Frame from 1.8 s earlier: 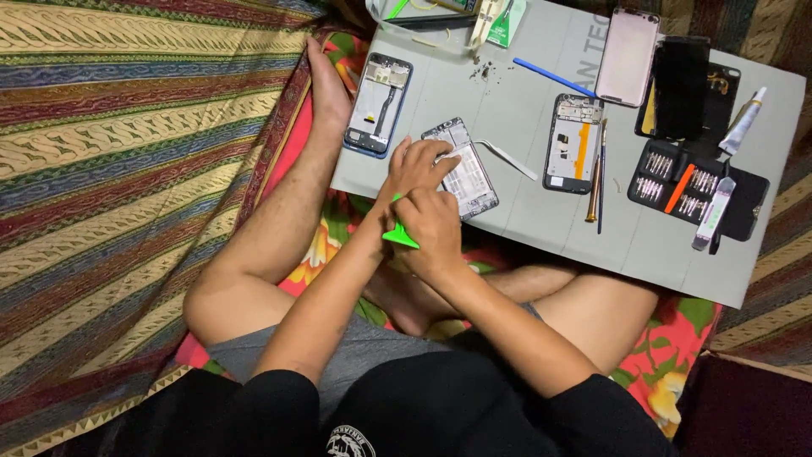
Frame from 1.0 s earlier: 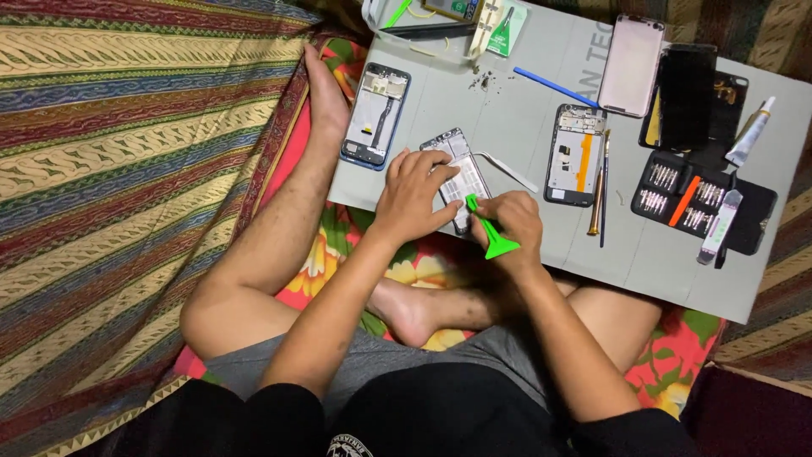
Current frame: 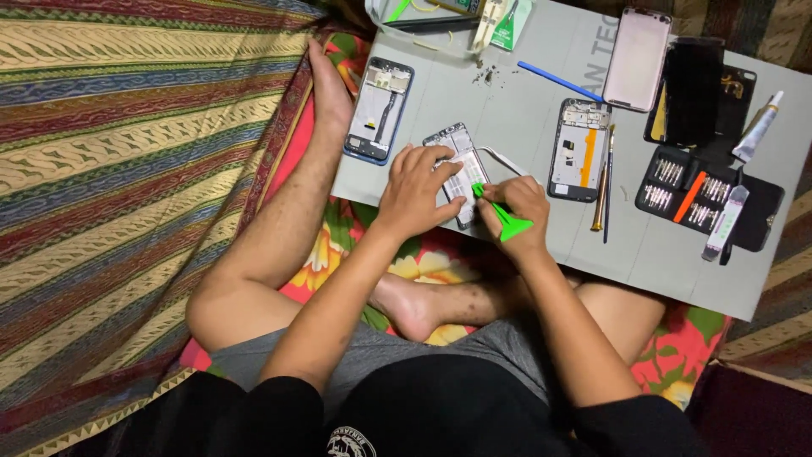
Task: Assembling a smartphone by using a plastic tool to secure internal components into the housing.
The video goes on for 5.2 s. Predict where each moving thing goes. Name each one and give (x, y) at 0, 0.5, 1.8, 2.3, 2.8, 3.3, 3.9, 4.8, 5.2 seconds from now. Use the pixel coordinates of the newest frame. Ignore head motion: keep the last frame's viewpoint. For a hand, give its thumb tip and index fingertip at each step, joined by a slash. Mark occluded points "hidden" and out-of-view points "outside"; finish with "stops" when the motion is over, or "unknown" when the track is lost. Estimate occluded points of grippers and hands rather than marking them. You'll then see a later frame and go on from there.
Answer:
green plastic pry tool: (501, 215) (499, 211) (491, 193) (496, 194) (495, 192) (494, 194) (496, 199) (493, 198) (508, 196)
right hand: (479, 199)/(486, 201) (478, 194)/(483, 196) (470, 177)/(476, 176) (472, 178)/(477, 176) (473, 177)/(476, 176) (472, 178)/(475, 174) (472, 181)/(476, 178) (473, 188)/(481, 176) (489, 184)/(493, 176)

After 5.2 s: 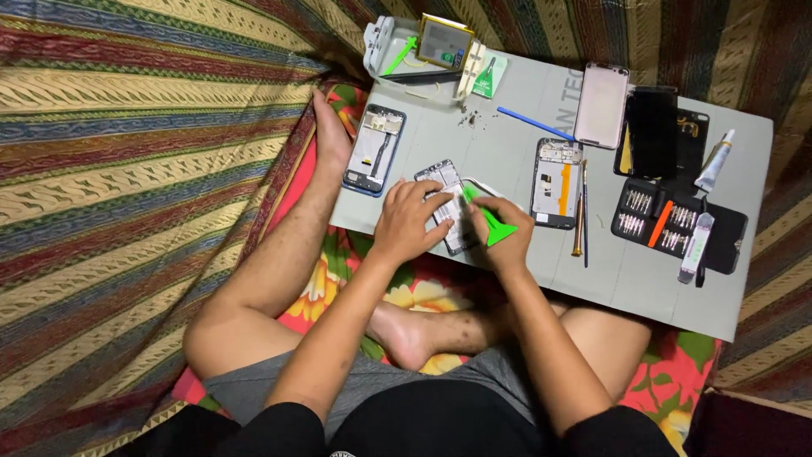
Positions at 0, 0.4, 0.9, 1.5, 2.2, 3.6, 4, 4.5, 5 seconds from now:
green plastic pry tool: (490, 220) (486, 213) (482, 227) (472, 222) (477, 224) (474, 219) (474, 227) (477, 223) (479, 220)
left hand: (453, 224)/(452, 197) (449, 221)/(441, 183) stops
right hand: (472, 209)/(475, 202) (467, 205)/(471, 193) (464, 212)/(472, 210) (449, 202)/(460, 198) (451, 205)/(462, 199) (453, 201)/(462, 197) stops

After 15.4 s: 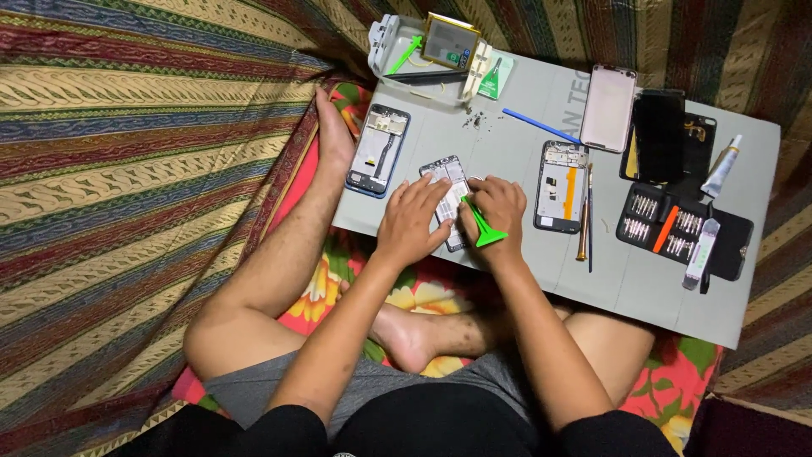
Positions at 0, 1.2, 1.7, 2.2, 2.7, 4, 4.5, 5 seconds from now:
green plastic pry tool: (481, 223) (480, 223) (481, 223) (480, 225) (505, 236) (481, 240) (521, 220) (491, 211)
left hand: (451, 220)/(450, 183) (451, 219)/(451, 182) (451, 221)/(450, 182) (451, 220)/(450, 183) (452, 221)/(457, 187) (453, 214)/(451, 207) (453, 210)/(445, 183) (454, 211)/(449, 180)
right hand: (459, 203)/(467, 202) (458, 203)/(467, 202) (458, 203)/(466, 202) (458, 203)/(466, 202) (479, 206)/(482, 202) (457, 224)/(466, 217) (502, 209)/(499, 202) (495, 229)/(503, 205)

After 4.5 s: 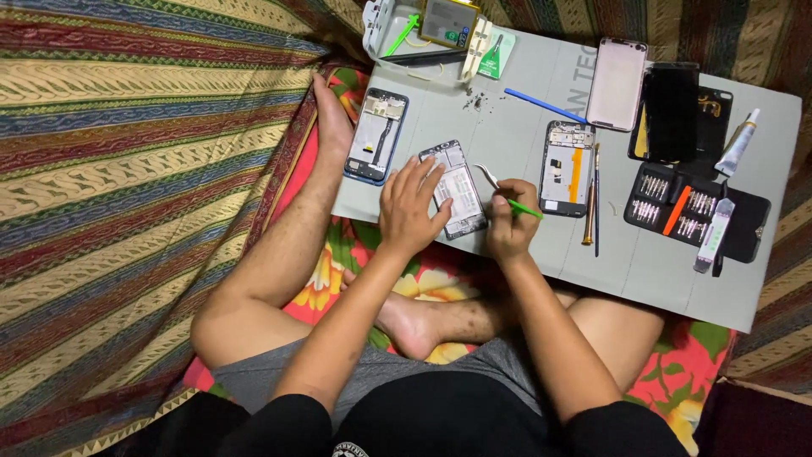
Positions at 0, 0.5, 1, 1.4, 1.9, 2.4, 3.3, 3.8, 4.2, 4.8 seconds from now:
green plastic pry tool: (520, 207) (490, 198) (470, 201) (467, 197) (462, 193) (461, 193) (455, 196) (460, 219) (465, 225) (470, 225)
left hand: (451, 198)/(443, 170) (453, 198)/(447, 166) (447, 197)/(448, 168) (440, 197)/(448, 170) (438, 197)/(448, 170) (437, 198)/(448, 170) (432, 200)/(435, 158) stops
right hand: (501, 196)/(499, 189) (494, 217)/(503, 192) (484, 221)/(478, 209) (485, 214)/(478, 206) (478, 209)/(473, 201) (478, 207)/(471, 199) (468, 212)/(466, 204) (473, 240)/(470, 227) (477, 244)/(476, 234) (483, 239)/(481, 231)

